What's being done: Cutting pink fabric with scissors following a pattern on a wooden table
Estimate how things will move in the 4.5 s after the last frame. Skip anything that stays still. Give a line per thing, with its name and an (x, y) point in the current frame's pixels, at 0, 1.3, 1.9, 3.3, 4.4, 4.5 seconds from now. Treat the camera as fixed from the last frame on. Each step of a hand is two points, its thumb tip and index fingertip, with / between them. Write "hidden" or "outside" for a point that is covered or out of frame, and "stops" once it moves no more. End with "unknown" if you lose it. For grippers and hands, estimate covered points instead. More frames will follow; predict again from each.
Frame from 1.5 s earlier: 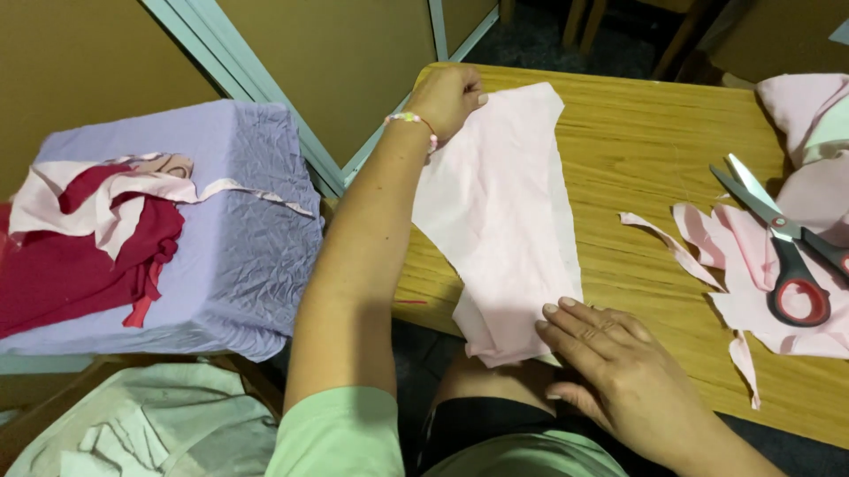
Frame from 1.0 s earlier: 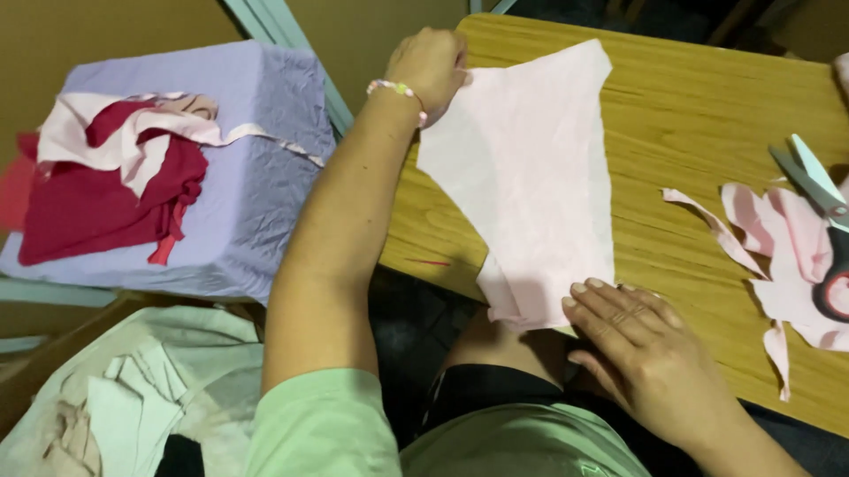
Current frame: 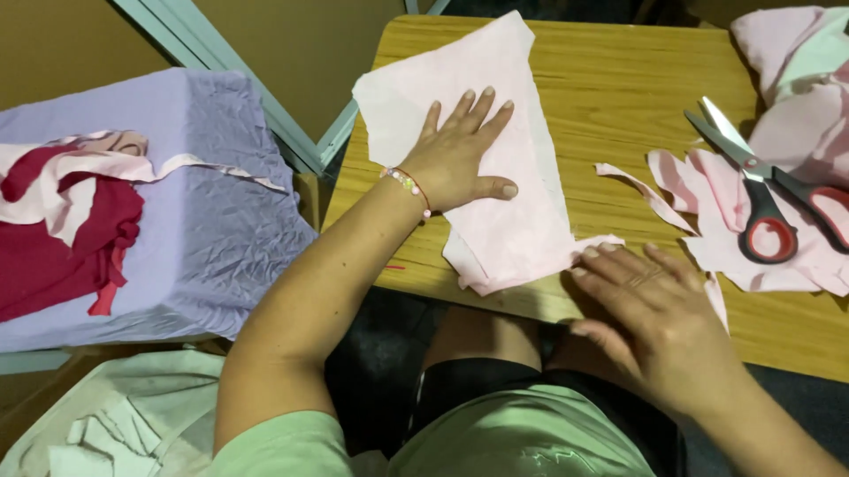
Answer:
black and red scissors: (761, 179) (761, 179) (761, 179) (756, 180) (705, 328) (678, 338)
left hand: (515, 191)/(510, 105) (392, 294)/(394, 304) (494, 167)/(496, 135) (546, 199)/(533, 92) (527, 252)/(533, 271) (528, 253)/(534, 274)
right hand: (573, 329)/(577, 278) (563, 266)/(559, 254) (538, 311)/(532, 271) (774, 246)/(819, 200) (747, 393)/(726, 374) (739, 390)/(699, 394)

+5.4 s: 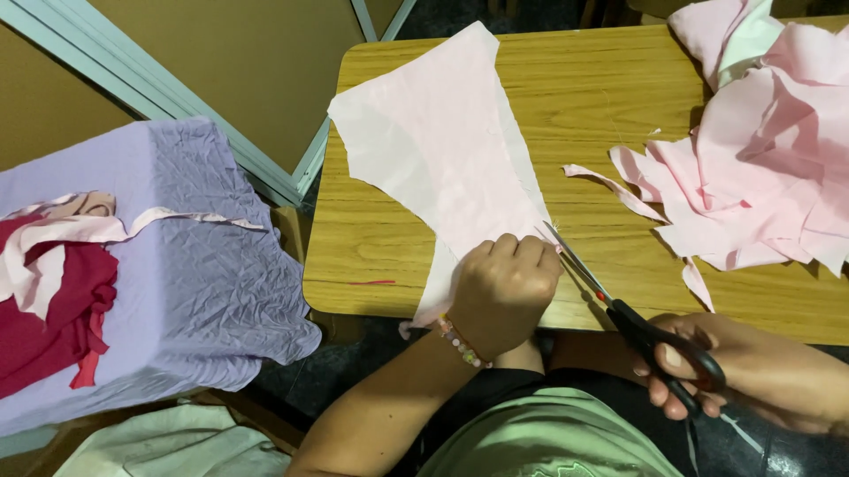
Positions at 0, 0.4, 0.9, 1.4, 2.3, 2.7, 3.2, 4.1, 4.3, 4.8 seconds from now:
black and red scissors: (618, 310) (613, 308) (606, 305) (605, 304) (599, 300) (597, 294) (595, 293) (590, 285) (589, 284) (582, 273)
left hand: (540, 238)/(531, 279) (545, 240)/(535, 288) (546, 244)/(540, 267) (548, 246)/(546, 265) (553, 243)/(544, 268) (554, 249)/(549, 262) (556, 250)/(555, 251) stops
right hand: (649, 351)/(650, 375) (630, 351)/(655, 377) (620, 345)/(646, 366) (616, 346)/(646, 368) (611, 343)/(641, 364) (609, 328)/(628, 359) (602, 331)/(629, 359) (596, 321)/(620, 352) (594, 321)/(618, 351) (587, 304)/(612, 342)

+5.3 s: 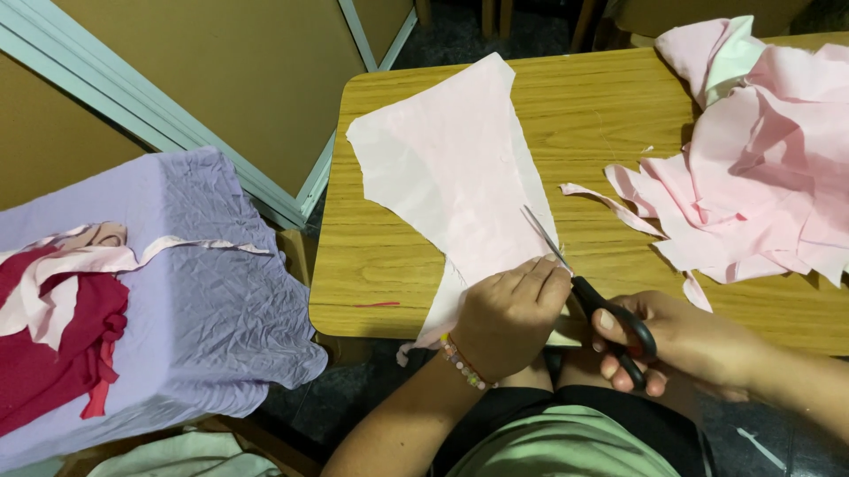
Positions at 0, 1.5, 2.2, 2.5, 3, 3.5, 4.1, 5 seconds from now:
black and red scissors: (581, 288) (574, 269) (583, 284) (578, 272) (577, 271) (571, 259) (571, 258) (559, 243)
left hand: (555, 267)/(559, 274) (556, 272)/(561, 277) (535, 283)/(539, 282) (545, 284)/(550, 280) (548, 288)/(555, 280) (553, 290)/(556, 282) stops
right hand: (587, 318)/(608, 355) (580, 294)/(595, 330) (592, 309)/(605, 351) (584, 298)/(598, 335) (580, 301)/(605, 329) (576, 283)/(594, 317) (573, 283)/(596, 312) (562, 261)/(571, 299)

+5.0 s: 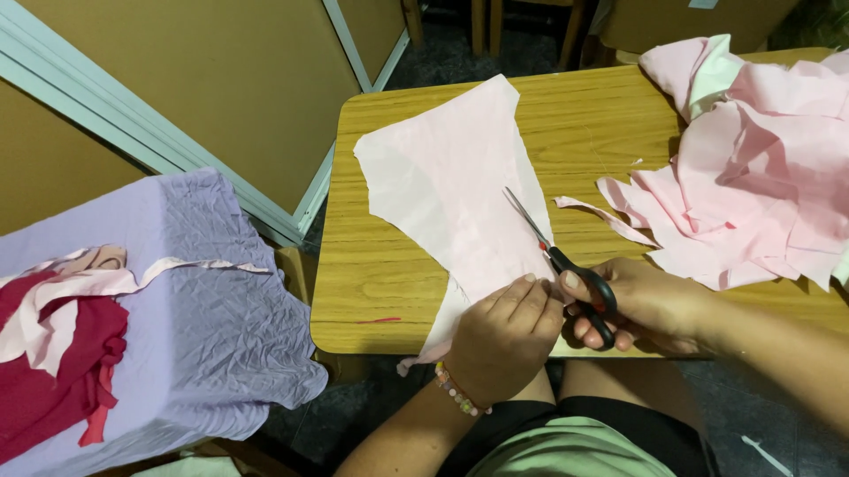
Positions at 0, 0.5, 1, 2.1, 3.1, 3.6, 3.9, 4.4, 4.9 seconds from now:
black and red scissors: (554, 256) (554, 254) (552, 248) (548, 238) (544, 226) (543, 224) (537, 216) (535, 211) (532, 207)
right hand: (558, 274)/(569, 311) (553, 274)/(569, 309) (553, 265)/(573, 305) (552, 252)/(570, 304) (545, 241)/(568, 283) (543, 238)/(563, 278) (537, 229)/(562, 270) (535, 222)/(556, 262) (533, 218)/(554, 254)

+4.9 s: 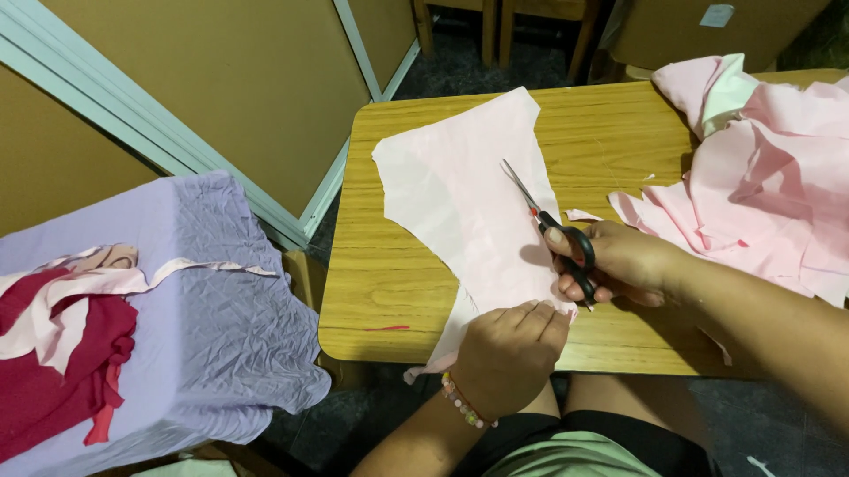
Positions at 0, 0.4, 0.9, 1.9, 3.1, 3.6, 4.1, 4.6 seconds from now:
black and red scissors: (544, 219) (540, 214) (536, 206) (528, 191) (516, 177) (512, 171) (509, 167) (504, 164)
left hand: (559, 324)/(564, 319) (567, 321)/(560, 321) (571, 319)/(558, 325) (571, 318)/(556, 327) (565, 319)/(555, 331) stops
right hand: (545, 230)/(565, 267) (540, 226)/(561, 258) (535, 216)/(556, 252) (528, 200)/(550, 238) (514, 182)/(534, 220) (510, 179)/(532, 215) (506, 175)/(528, 212) (501, 173)/(528, 206)

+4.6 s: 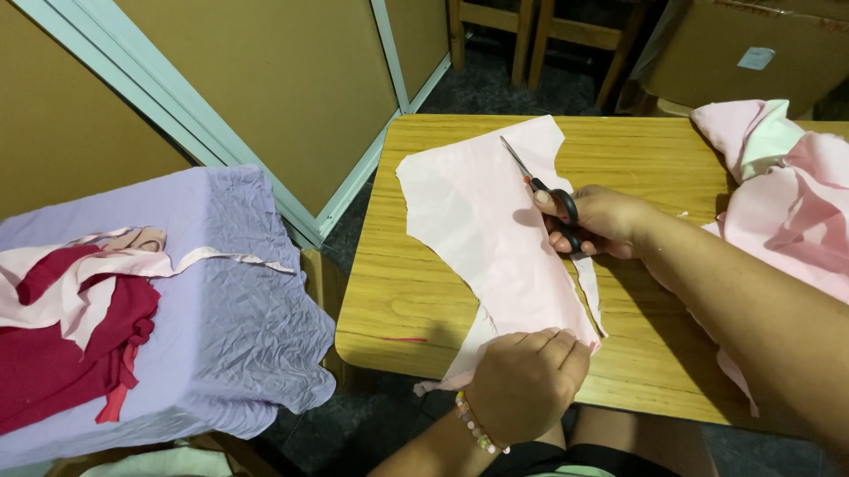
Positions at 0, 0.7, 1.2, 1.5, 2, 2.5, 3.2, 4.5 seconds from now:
black and red scissors: (536, 186) (531, 175) (528, 174) (526, 170) (524, 167) (526, 165) (531, 169) (532, 179)
flat pale pink fabric piece: (500, 242) (501, 242) (499, 244) (499, 244) (498, 243) (499, 244) (502, 244) (507, 274)
left hand: (591, 347)/(575, 361) (592, 344)/(573, 363) (592, 348)/(575, 363) (592, 349)/(574, 365) (588, 351)/(574, 366) (593, 353)/(573, 372) (566, 305)/(542, 306) (494, 136)/(494, 140)
right hand: (532, 194)/(555, 229) (527, 180)/(542, 216) (521, 177)/(531, 211) (517, 169)/(535, 206) (515, 166)/(536, 206) (520, 165)/(542, 202) (526, 176)/(541, 206) (537, 203)/(543, 227)

